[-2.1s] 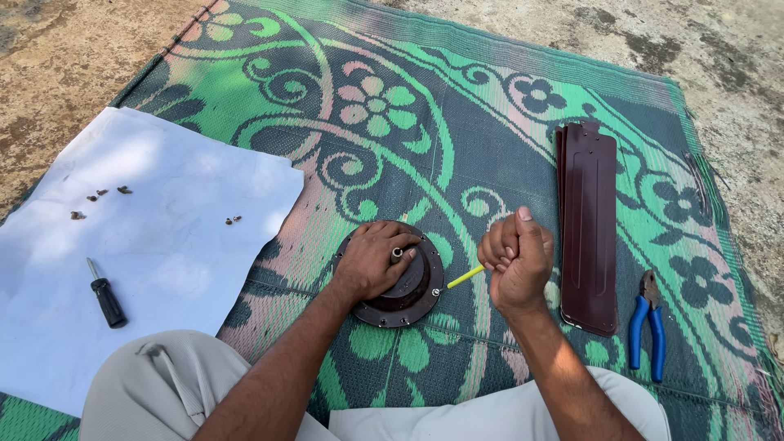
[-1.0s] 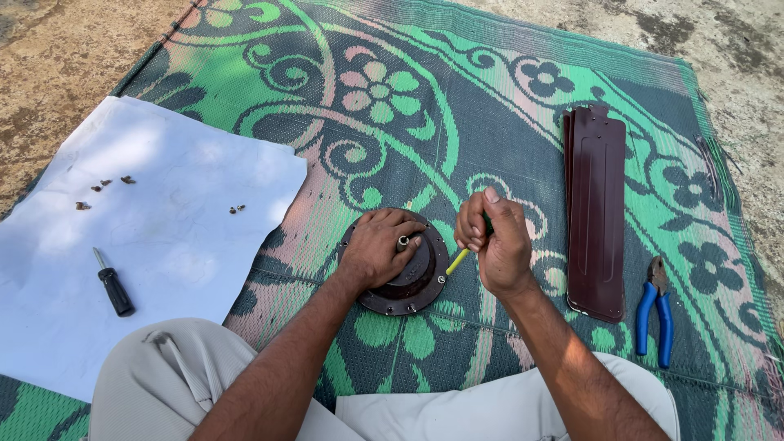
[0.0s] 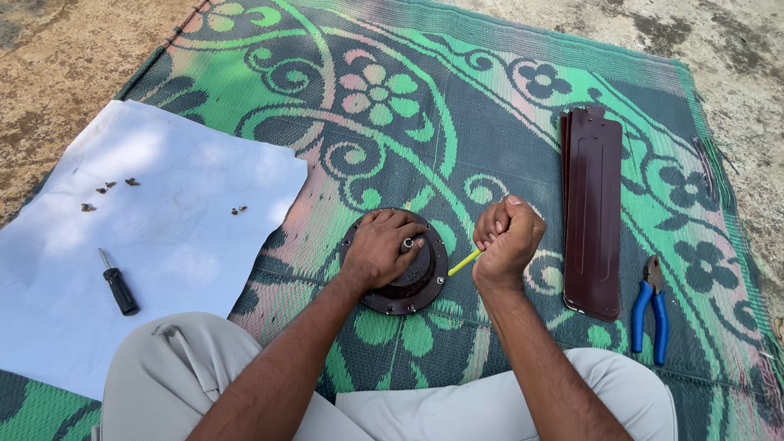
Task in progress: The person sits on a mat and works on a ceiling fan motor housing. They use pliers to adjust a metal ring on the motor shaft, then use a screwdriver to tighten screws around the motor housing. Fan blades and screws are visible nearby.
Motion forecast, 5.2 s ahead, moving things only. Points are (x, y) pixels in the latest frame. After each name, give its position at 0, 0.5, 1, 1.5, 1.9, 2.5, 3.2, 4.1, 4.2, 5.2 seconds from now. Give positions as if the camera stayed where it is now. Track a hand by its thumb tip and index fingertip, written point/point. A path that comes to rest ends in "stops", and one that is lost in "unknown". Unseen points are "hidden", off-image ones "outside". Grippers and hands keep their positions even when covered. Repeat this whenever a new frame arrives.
screwdriver with green handle and yellow shaft: (480, 251) (477, 235) (472, 245) (483, 256) (472, 243) (473, 251) (474, 248) (462, 247) (462, 244) (480, 256)
right hand: (511, 199)/(503, 227) (485, 181)/(460, 176) (504, 184)/(491, 227) (535, 191)/(512, 229) (497, 175)/(497, 224) (520, 199)/(495, 238) (486, 183)/(490, 228) (493, 186)/(471, 225) (486, 184)/(464, 216) (516, 206)/(500, 248)

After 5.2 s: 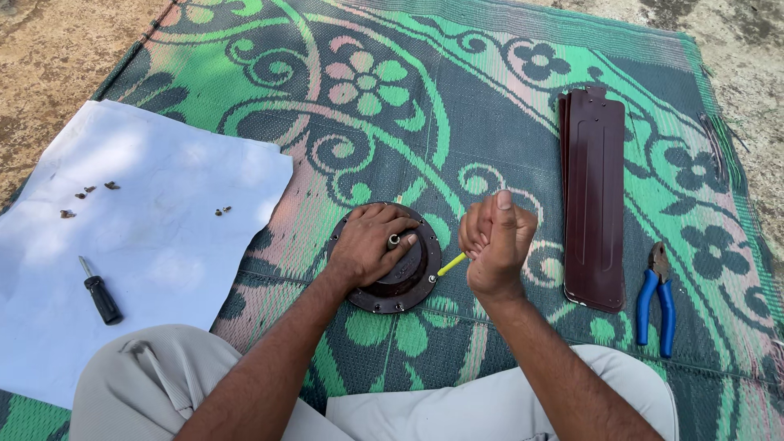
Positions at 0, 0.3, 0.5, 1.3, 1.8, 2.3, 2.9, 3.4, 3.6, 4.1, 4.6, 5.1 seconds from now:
screwdriver with green handle and yellow shaft: (469, 251) (469, 240) (469, 240) (459, 243) (466, 251) (453, 240) (433, 253) (465, 242) (447, 246) (452, 242) (461, 243) (461, 238)
right hand: (505, 197)/(490, 241) (514, 171)/(492, 215) (508, 174)/(491, 219) (497, 185)/(480, 228) (521, 188)/(493, 233) (464, 182)/(443, 209) (442, 206)/(435, 241) (501, 180)/(487, 224) (466, 182)/(470, 227) (458, 188)/(426, 204) (488, 182)/(489, 223) (496, 170)/(483, 215)

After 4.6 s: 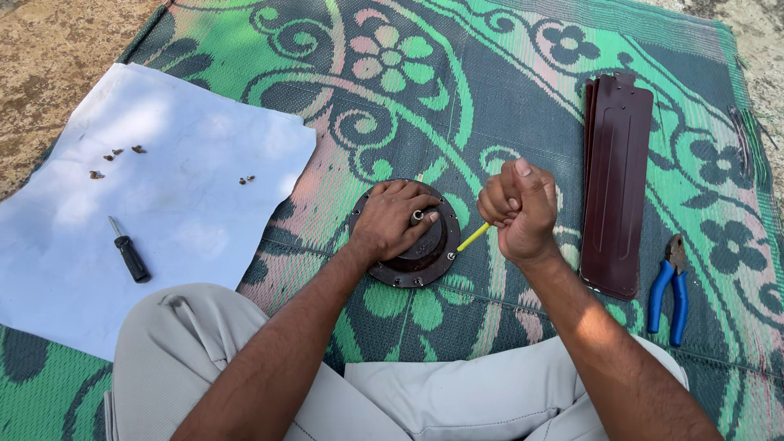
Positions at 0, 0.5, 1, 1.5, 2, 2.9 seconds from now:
screwdriver with green handle and yellow shaft: (489, 224) (489, 219) (474, 234) (500, 221) stops
right hand: (522, 164)/(519, 205) (531, 152)/(513, 197) (489, 180)/(488, 223) (545, 152)/(532, 201) (535, 159)/(524, 207) (526, 159)/(519, 206)

